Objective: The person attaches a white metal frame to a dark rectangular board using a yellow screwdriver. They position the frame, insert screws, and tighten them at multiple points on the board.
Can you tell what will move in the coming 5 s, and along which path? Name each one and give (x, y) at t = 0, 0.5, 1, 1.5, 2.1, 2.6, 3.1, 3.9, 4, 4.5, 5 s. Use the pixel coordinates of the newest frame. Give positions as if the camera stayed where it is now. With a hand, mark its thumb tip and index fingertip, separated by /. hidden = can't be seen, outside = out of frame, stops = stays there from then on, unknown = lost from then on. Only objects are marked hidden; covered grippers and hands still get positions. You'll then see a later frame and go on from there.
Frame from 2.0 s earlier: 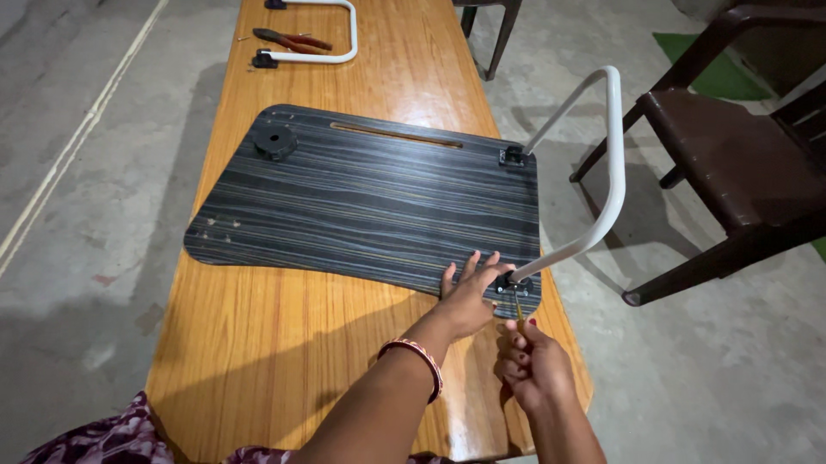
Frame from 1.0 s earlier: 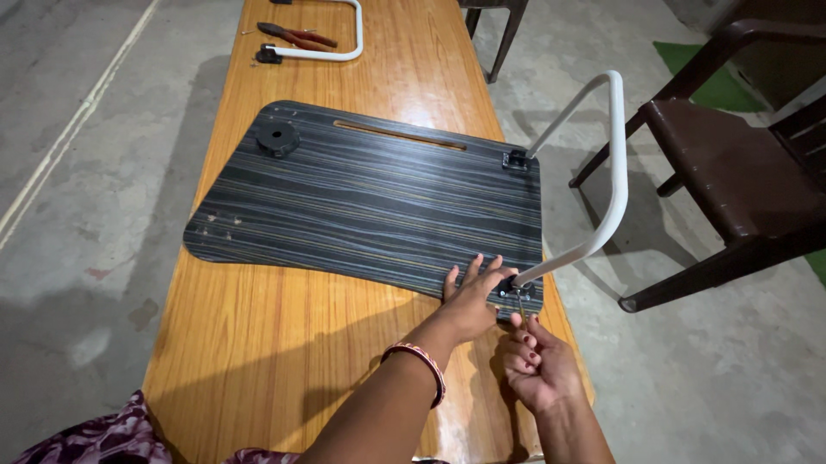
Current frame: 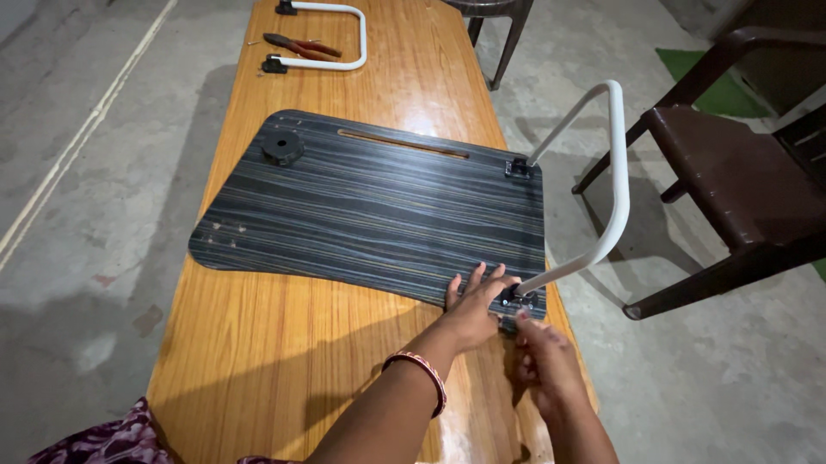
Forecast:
yellow screwdriver: (524, 326) (527, 329) (524, 324) (528, 330) (530, 332) (543, 332) (544, 333) (512, 346) (514, 348) (512, 339) (515, 336)
left hand: (495, 320)/(517, 281) (497, 322)/(515, 283) (496, 323)/(518, 284) (500, 321)/(515, 284) (497, 323)/(517, 283) (497, 288)/(525, 281) (513, 289)/(521, 291) (511, 292)/(510, 290) (504, 291)/(513, 286) (464, 319)/(476, 289) (459, 319)/(478, 289)
right hand: (528, 317)/(525, 332) (531, 322)/(517, 326) (520, 325)/(522, 331) (537, 327)/(521, 323) (531, 319)/(517, 321) (537, 328)/(529, 339) (535, 327)/(528, 334) (504, 358)/(505, 339) (503, 358)/(509, 338) (513, 350)/(508, 345) (515, 347)/(511, 345)

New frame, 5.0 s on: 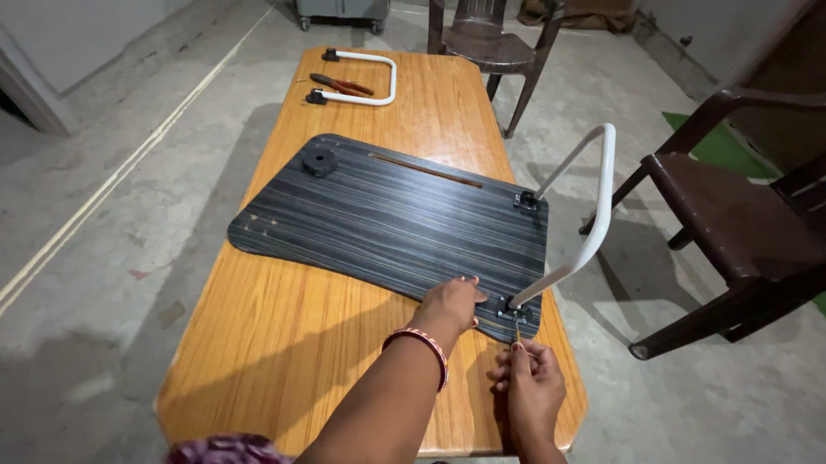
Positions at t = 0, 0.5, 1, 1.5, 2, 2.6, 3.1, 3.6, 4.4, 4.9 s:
yellow screwdriver: (518, 336) (522, 334) (523, 334) (520, 333) (524, 331) (520, 333) (526, 327) (572, 308) (545, 288) (550, 287)
white metal frame: (605, 200) (605, 200) (605, 200) (605, 200) (605, 200) (605, 200) (605, 200) (605, 200) (632, 194) (634, 191)
left hand: (467, 321)/(485, 296) (468, 314)/(489, 295) (503, 317)/(522, 276) (512, 322)/(527, 283) (512, 322)/(527, 282) (499, 311)/(521, 280) (506, 312)/(528, 287) (423, 269)/(436, 247) (328, 247)/(291, 214) (321, 268)/(270, 230)
right hand: (518, 346)/(515, 345) (519, 341)/(518, 339) (526, 339)/(511, 338) (522, 335)/(510, 333) (524, 337)/(512, 334) (523, 341)/(513, 337) (522, 339)/(525, 325) (536, 298)/(559, 304) (530, 292)/(545, 297) (536, 294)/(550, 297)

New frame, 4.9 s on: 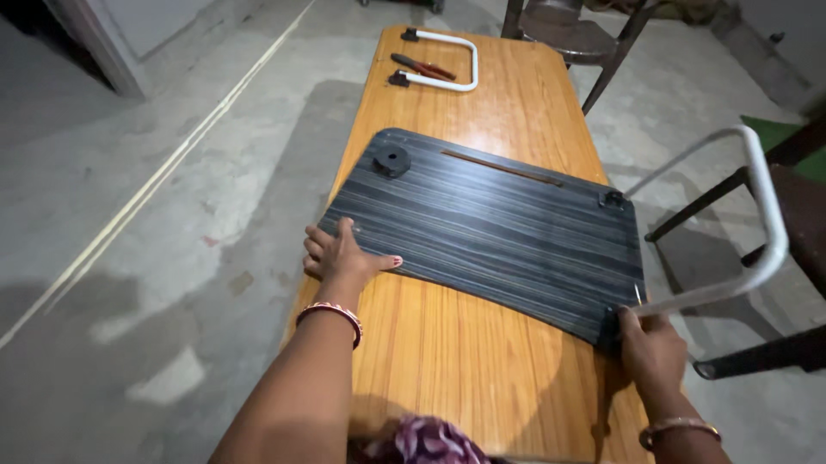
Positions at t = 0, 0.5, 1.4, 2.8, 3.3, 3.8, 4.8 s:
yellow screwdriver: (640, 304) (663, 334) (626, 367) (636, 362) stops
dark striped board: (485, 235) (475, 255) (471, 244) stops
left hand: (399, 267)/(346, 222) (420, 289)/(389, 250) (613, 325)/(633, 304) (603, 336)/(629, 308) stops
right hand: (625, 310)/(636, 314) (645, 339)/(655, 334) (630, 386)/(623, 384) (644, 375)/(648, 377) (643, 382)/(650, 382) (645, 376)/(650, 376) (646, 377)/(633, 377)

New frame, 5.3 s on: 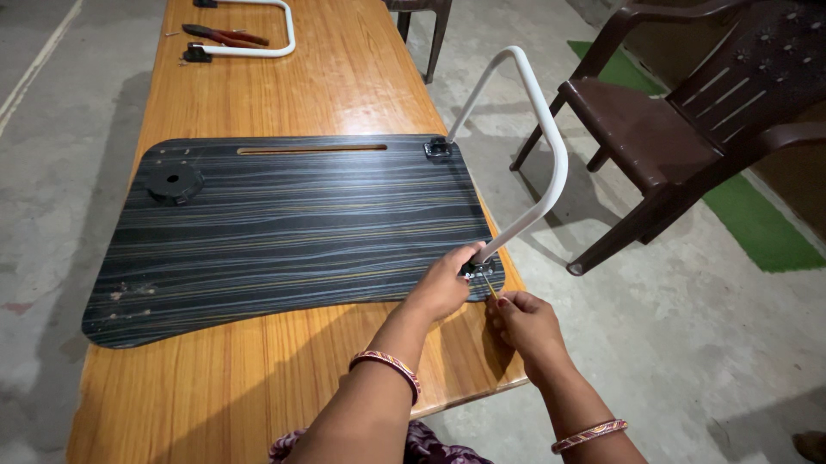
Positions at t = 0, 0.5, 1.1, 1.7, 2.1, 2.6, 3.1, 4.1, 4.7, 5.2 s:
right hand: (502, 301)/(492, 304) (499, 302)/(505, 297) (490, 297)/(491, 290) (501, 302)/(498, 304) (503, 299)/(491, 301) (502, 300)/(488, 305) (501, 300)/(486, 304) (496, 296)/(498, 286) (503, 297)/(509, 287) (497, 287)/(488, 294)

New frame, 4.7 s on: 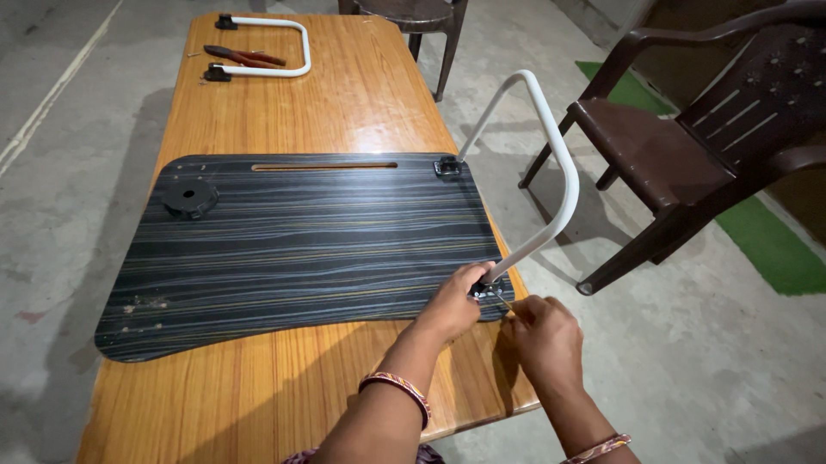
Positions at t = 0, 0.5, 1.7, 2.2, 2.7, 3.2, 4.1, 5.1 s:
right hand: (513, 319)/(519, 308) (507, 309)/(497, 315) (512, 319)/(497, 317) (512, 312)/(495, 319) (517, 313)/(496, 317) (507, 320)/(508, 309) (523, 313)/(504, 320) (518, 314)/(498, 317)

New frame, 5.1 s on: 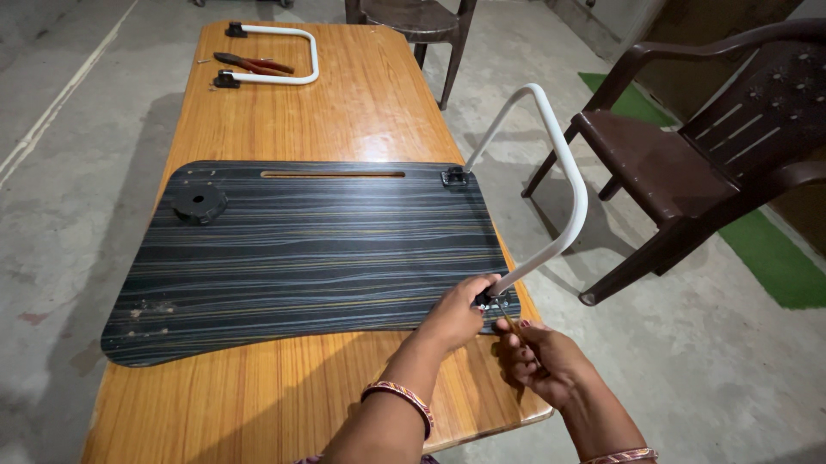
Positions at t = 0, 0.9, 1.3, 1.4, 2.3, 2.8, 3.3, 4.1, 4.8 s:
right hand: (523, 322)/(502, 326) (511, 328)/(511, 329) (524, 324)/(508, 329) (522, 324)/(506, 328) (512, 334)/(520, 330) (516, 323)/(513, 330) (528, 320)/(509, 328) (520, 319)/(510, 328) (505, 337)/(518, 324)

